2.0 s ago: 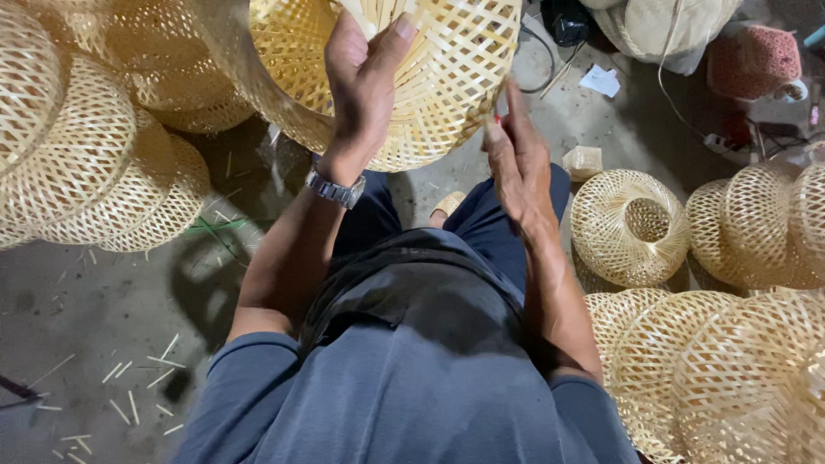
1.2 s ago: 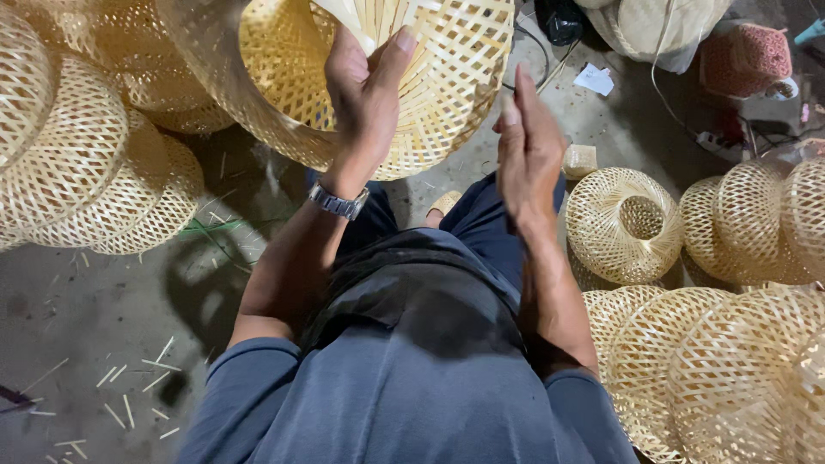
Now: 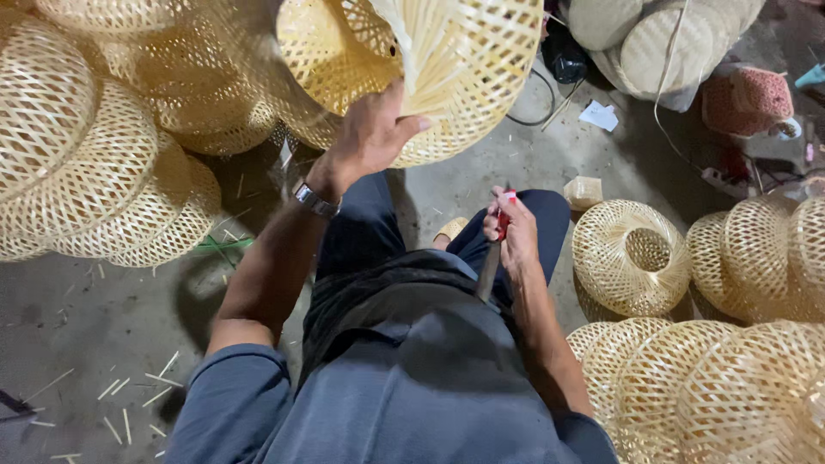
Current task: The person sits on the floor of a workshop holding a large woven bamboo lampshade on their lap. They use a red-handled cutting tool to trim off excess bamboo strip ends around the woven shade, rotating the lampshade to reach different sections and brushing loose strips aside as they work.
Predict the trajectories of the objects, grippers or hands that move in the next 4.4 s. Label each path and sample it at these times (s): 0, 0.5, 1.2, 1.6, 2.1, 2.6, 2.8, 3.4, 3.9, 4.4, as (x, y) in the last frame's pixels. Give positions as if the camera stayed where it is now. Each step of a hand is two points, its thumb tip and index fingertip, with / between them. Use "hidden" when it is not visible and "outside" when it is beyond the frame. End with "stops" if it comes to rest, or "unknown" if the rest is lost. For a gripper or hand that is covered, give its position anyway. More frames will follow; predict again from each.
large woven bamboo lampshade: (387, 58) (494, 62) (440, 128) (444, 132) (431, 137) (438, 119) (427, 114) (411, 116) (411, 120) (397, 110)
red-handled cutting tool: (503, 222) (480, 232) (573, 156) (560, 166) (554, 181) (521, 203) (517, 209) (548, 168) (531, 167) (503, 225)
left hand: (426, 117)/(417, 81) (464, 185)/(453, 164) (294, 91)/(309, 67) unknown
right hand: (504, 193)/(494, 188) (495, 148)/(455, 158) (573, 142)/(554, 140) (544, 156)/(540, 151) (530, 177)/(534, 165) (477, 198)/(519, 158) (495, 187)/(518, 158) (515, 147)/(532, 126) (515, 164)/(521, 135) (509, 178)/(534, 139)

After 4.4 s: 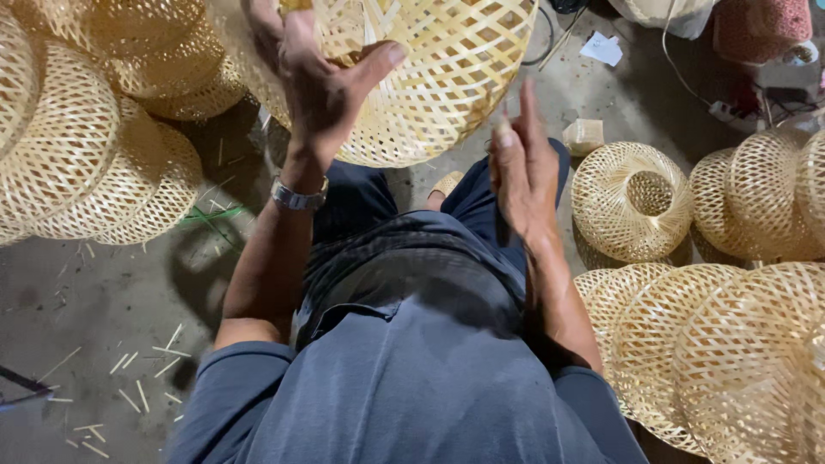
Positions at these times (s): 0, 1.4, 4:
large woven bamboo lampshade: (380, 58) (381, 53) (409, 41)
red-handled cutting tool: (500, 180) (514, 168) (537, 103)
left hand: (395, 52)/outside (372, 47)/outside outside
right hand: (506, 129)/(532, 83) (535, 127)/(557, 95) (494, 90)/(514, 54)

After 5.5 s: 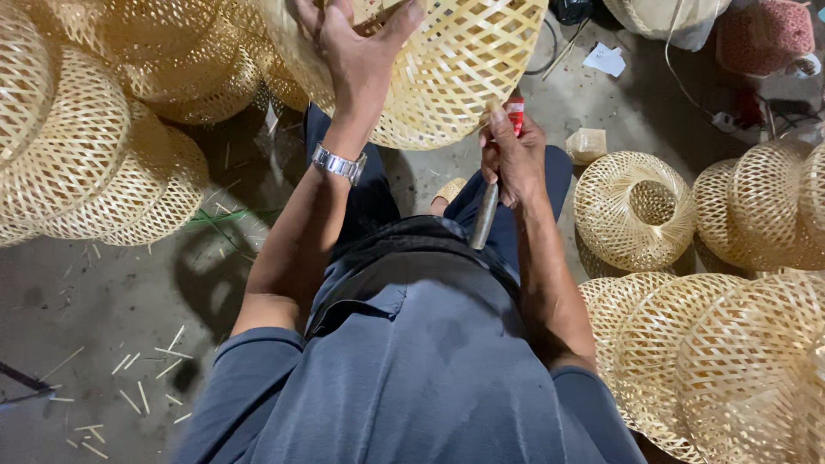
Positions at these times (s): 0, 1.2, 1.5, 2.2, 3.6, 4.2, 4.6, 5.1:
large woven bamboo lampshade: (406, 49) (422, 45) (413, 50) (421, 43) (398, 47) (390, 42) (372, 32) (367, 31)
red-handled cutting tool: (512, 126) (567, 111) (538, 116) (537, 120) hidden (498, 100) (488, 90) (487, 87)
left hand: (415, 10)/outside (402, 16)/outside (420, 15)/outside (390, 14)/(367, 5) (423, 55)/outside (416, 17)/outside (436, 30)/outside (442, 28)/outside
right hand: (499, 108)/(487, 122) (533, 91)/(544, 63) (501, 103)/(512, 73) (504, 105)/(527, 67) (571, 55)/(577, 12) (486, 109)/(537, 41) (465, 94)/(531, 20) (465, 93)/(520, 19)

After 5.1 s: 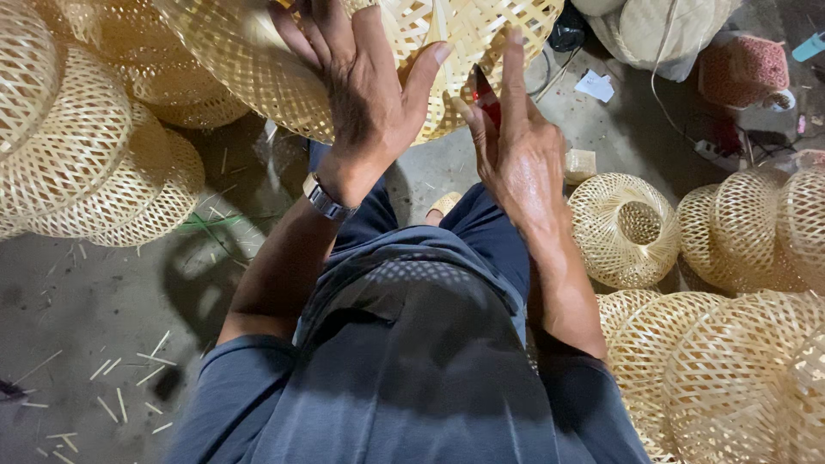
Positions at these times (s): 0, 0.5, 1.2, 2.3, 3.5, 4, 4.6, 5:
large woven bamboo lampshade: (374, 45) (377, 60) (358, 64) hidden (425, 46) (415, 39) (385, 50) (384, 51)
red-handled cutting tool: (487, 103) (489, 101) (486, 96) (545, 199) (560, 92) (541, 119) (510, 103) (500, 85)
left hand: (446, 46)/outside (432, 48)/(374, 11) unknown
right hand: (466, 108)/(520, 41) (465, 112)/(464, 64) (469, 105)/(457, 61) (557, 118)/(554, 104) (500, 86)/(546, 55) (486, 110)/(515, 85) (501, 111)/(526, 67) (476, 96)/(514, 24)

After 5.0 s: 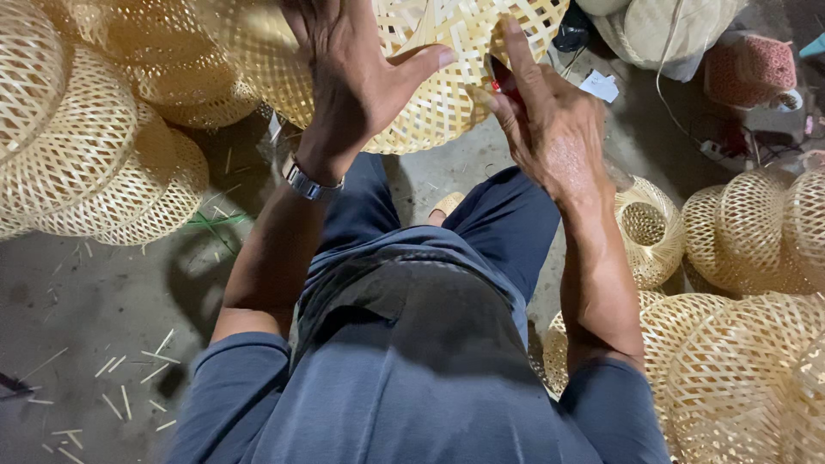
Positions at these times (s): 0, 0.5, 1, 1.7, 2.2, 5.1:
large woven bamboo lampshade: (387, 52) hidden hidden (417, 61) (421, 60) (421, 26)
red-handled cutting tool: (503, 85) (513, 138) (520, 174) (519, 114) (503, 114) (550, 128)
right hand: (479, 97)/(517, 23) (515, 80)/(523, 42) (532, 111)/(516, 139) (514, 120)/(533, 71) (490, 121)/(521, 64) (521, 108)/(529, 89)

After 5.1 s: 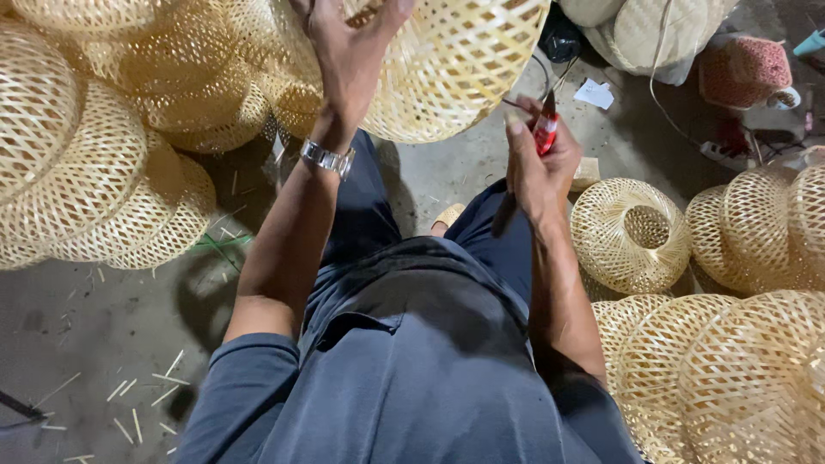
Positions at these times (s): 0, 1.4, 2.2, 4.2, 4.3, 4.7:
large woven bamboo lampshade: (412, 45) (387, 30) (370, 0) hidden (304, 31) hidden
red-handled cutting tool: (544, 135) (536, 124) (533, 138) (547, 254) (544, 263) (592, 236)
left hand: (408, 9)/outside (426, 64)/(356, 17) (430, 84)/(383, 44) unknown
right hand: (514, 118)/(522, 99) (512, 112)/(513, 99) (514, 122)/(505, 120) (545, 236)/(524, 233) (539, 232)/(521, 229) (572, 225)/(579, 231)

